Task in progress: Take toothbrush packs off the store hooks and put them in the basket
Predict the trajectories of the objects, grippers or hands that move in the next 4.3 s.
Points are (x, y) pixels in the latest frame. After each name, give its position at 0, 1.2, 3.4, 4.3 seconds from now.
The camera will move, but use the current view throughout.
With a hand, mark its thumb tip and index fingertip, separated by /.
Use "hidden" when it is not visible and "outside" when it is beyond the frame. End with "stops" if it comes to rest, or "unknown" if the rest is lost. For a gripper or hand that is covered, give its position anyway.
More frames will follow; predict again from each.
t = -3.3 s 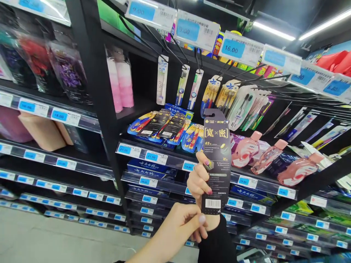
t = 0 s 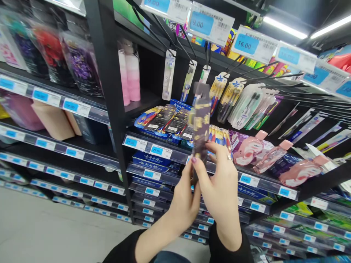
black and gold toothbrush pack: (230, 100) (230, 100) (247, 112) (223, 133)
left hand: (201, 180)/(195, 156) (202, 203)/(209, 196) (229, 144)/(245, 138) (208, 155)/(216, 146)
right hand: (196, 158)/(203, 146) (212, 128)/(213, 124) (250, 112)/(244, 109) (232, 139)/(244, 132)

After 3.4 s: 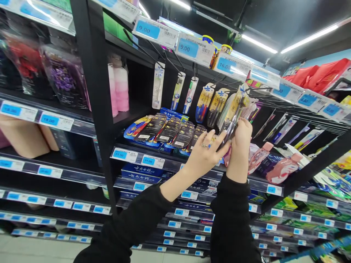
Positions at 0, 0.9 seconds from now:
black and gold toothbrush pack: (233, 121) (213, 141)
left hand: (220, 151)/(233, 144) (201, 163)/(208, 153)
right hand: (236, 120)/(231, 117) (221, 146)/(232, 139)

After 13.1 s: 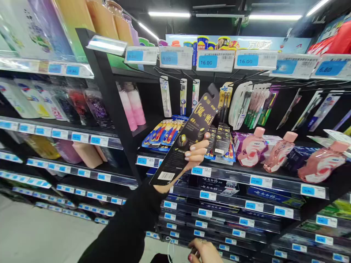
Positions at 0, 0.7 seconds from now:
black and gold toothbrush pack: (188, 137) (190, 204)
left hand: (204, 131)/(206, 135) (195, 180)/(206, 176)
right hand: (192, 260)/(186, 250) (195, 239)/(194, 250)

